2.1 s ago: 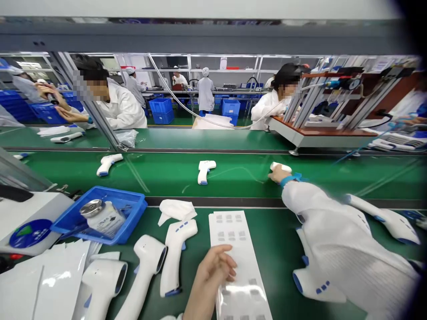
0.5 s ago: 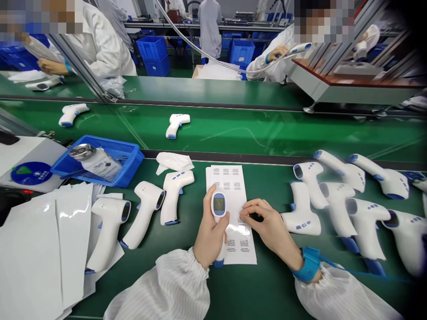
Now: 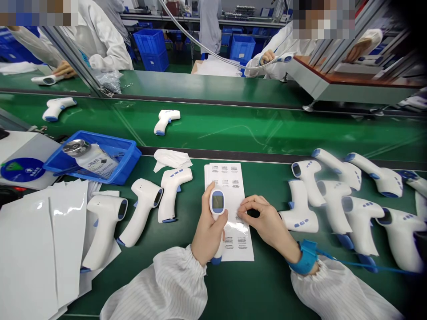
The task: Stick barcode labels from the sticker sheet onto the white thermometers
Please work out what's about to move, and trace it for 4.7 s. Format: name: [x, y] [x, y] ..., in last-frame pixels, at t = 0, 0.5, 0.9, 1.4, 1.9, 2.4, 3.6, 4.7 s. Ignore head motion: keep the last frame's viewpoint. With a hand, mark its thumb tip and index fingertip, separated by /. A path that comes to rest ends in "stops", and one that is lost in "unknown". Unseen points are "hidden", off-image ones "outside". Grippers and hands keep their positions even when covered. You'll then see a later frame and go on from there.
white infrared thermometer: [218, 221] [213, 222] [209, 217] [208, 213] [209, 213] [208, 215] [206, 220] [200, 219]
small clear printed label: [240, 216] [222, 215] [217, 203] [217, 202] [217, 202] [218, 202] [217, 203] [221, 197]
left hand: [227, 206]/[214, 183] [228, 206]/[215, 182] [227, 209]/[215, 182] [226, 209]/[215, 182] [228, 209]/[215, 183] [219, 206]/[214, 183] [214, 193]/[217, 187] [222, 202]/[217, 186]
right hand: [240, 212]/[240, 216] [227, 218]/[229, 223] [222, 196]/[222, 199] [220, 193]/[221, 197] [220, 193]/[220, 197] [220, 193]/[220, 197] [220, 189]/[220, 192] [216, 199]/[216, 188]

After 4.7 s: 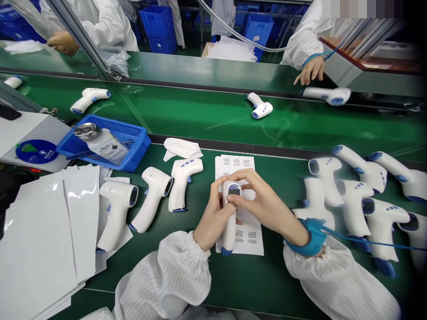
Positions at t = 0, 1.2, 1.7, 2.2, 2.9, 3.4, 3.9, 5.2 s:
white infrared thermometer: [230, 215] [187, 72] stops
white infrared thermometer: [260, 106] hidden [285, 165] [293, 177] stops
white infrared thermometer: [328, 94] [328, 94] [328, 94] [292, 106] [239, 233] [227, 212] [219, 208] [234, 211]
small clear printed label: hidden hidden hidden hidden hidden [229, 212] [226, 205] [239, 229]
left hand: [236, 195]/[230, 178] [224, 198]/[230, 182] [228, 193]/[235, 187] [223, 188]/[224, 178] [237, 204]/[218, 178] [228, 199]/[215, 175] [224, 200]/[211, 176] [238, 201]/[220, 173]

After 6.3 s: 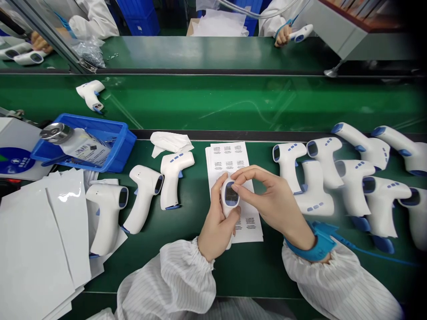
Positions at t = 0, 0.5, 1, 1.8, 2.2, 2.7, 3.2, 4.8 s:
white infrared thermometer: [230, 210] [230, 211] [230, 211] [226, 211] [219, 131] [118, 97] stops
white infrared thermometer: [302, 34] [302, 34] [302, 34] [302, 34] [302, 34] [284, 84] [211, 239] outside
small clear printed label: [232, 193] [232, 194] [232, 194] [227, 191] [210, 123] hidden hidden hidden
left hand: [239, 204]/[225, 174] [239, 203]/[225, 174] [232, 199]/[224, 175] [228, 197]/[220, 174] [214, 186]/[200, 164] [210, 185]/[206, 168] [231, 200]/[206, 168] outside
right hand: [235, 185]/[236, 187] [236, 185]/[237, 187] [235, 185]/[236, 187] [238, 177]/[235, 176] [218, 152]/[221, 143] [275, 94]/[276, 90] [241, 209]/[234, 204] unknown

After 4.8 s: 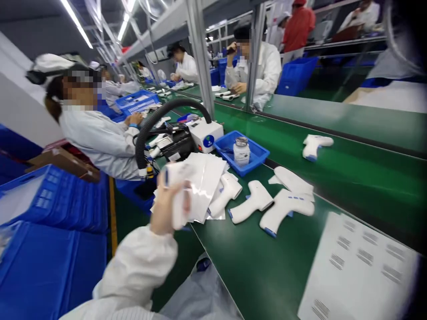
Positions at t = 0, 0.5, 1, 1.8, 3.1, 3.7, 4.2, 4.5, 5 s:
white infrared thermometer: [177, 193] [187, 199] [198, 206] outside outside outside outside outside outside
small clear printed label: hidden hidden outside [382, 298] [385, 299] [384, 301] [379, 304] [370, 294] [373, 171]

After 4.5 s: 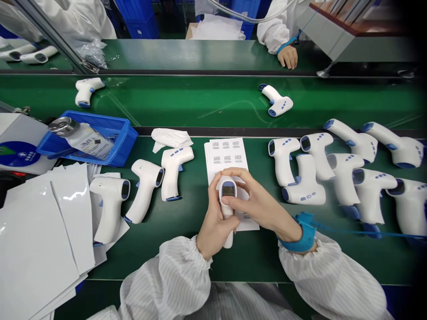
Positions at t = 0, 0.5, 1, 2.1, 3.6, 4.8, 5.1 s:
white infrared thermometer: [228, 208] [212, 107] [47, 85] stops
white infrared thermometer: [276, 100] [276, 100] [251, 85] [226, 222] [225, 216] [221, 220] [224, 216]
small clear printed label: [228, 190] [204, 101] hidden hidden hidden hidden hidden
small clear printed label: hidden hidden [246, 214] [248, 218] [226, 197] [222, 195] [226, 196]
left hand: [241, 217]/[220, 174] [215, 187]/[192, 154] [199, 169]/[199, 158] [234, 199]/[218, 175] [235, 207]/[218, 176] [218, 190]/[219, 179] [224, 191]/[223, 177]
right hand: [224, 197]/[220, 176] [214, 121]/[221, 108] [252, 111]/[253, 99] [251, 218]/[251, 225] [229, 189]/[230, 191] [223, 206]/[214, 183] [230, 186]/[235, 192]

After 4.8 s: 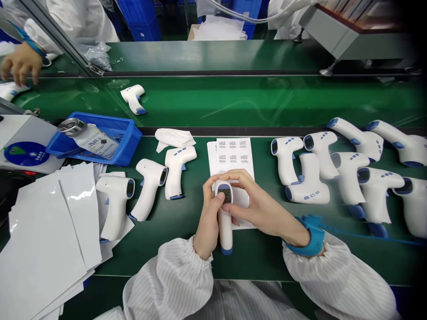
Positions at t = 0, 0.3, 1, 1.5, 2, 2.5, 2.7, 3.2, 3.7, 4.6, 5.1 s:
white infrared thermometer: [225, 215] [227, 213] [219, 215] [219, 212] [217, 206] hidden hidden [214, 96] [202, 70] stops
white infrared thermometer: hidden hidden hidden [313, 100] [313, 100] [313, 100] [313, 100] [313, 100] [285, 95] [206, 200] [211, 202]
small clear printed label: [225, 193] [229, 194] [228, 193] [229, 194] [226, 193] [215, 182] [212, 182] [203, 107] hidden hidden hidden
small clear printed label: hidden hidden hidden hidden hidden hidden hidden hidden [219, 215] [224, 214] [233, 263]
left hand: [221, 189]/[222, 177] [227, 190]/[226, 176] [232, 198]/[224, 176] [236, 218]/[225, 176] [235, 216]/[225, 176] [221, 177]/[212, 162] [210, 166]/[211, 163] [181, 152]/[186, 146] [202, 164]/[205, 160] [219, 185]/[203, 164] [225, 189]/[211, 165]
right hand: [226, 204]/[217, 182] [233, 185]/[238, 191] [227, 190]/[227, 183] [233, 178]/[232, 172] [231, 202]/[227, 177] [219, 232]/[216, 202] [222, 227]/[217, 215] [221, 143]/[226, 139] [288, 103]/[293, 100] [227, 207]/[219, 210] [239, 257]/[248, 261]

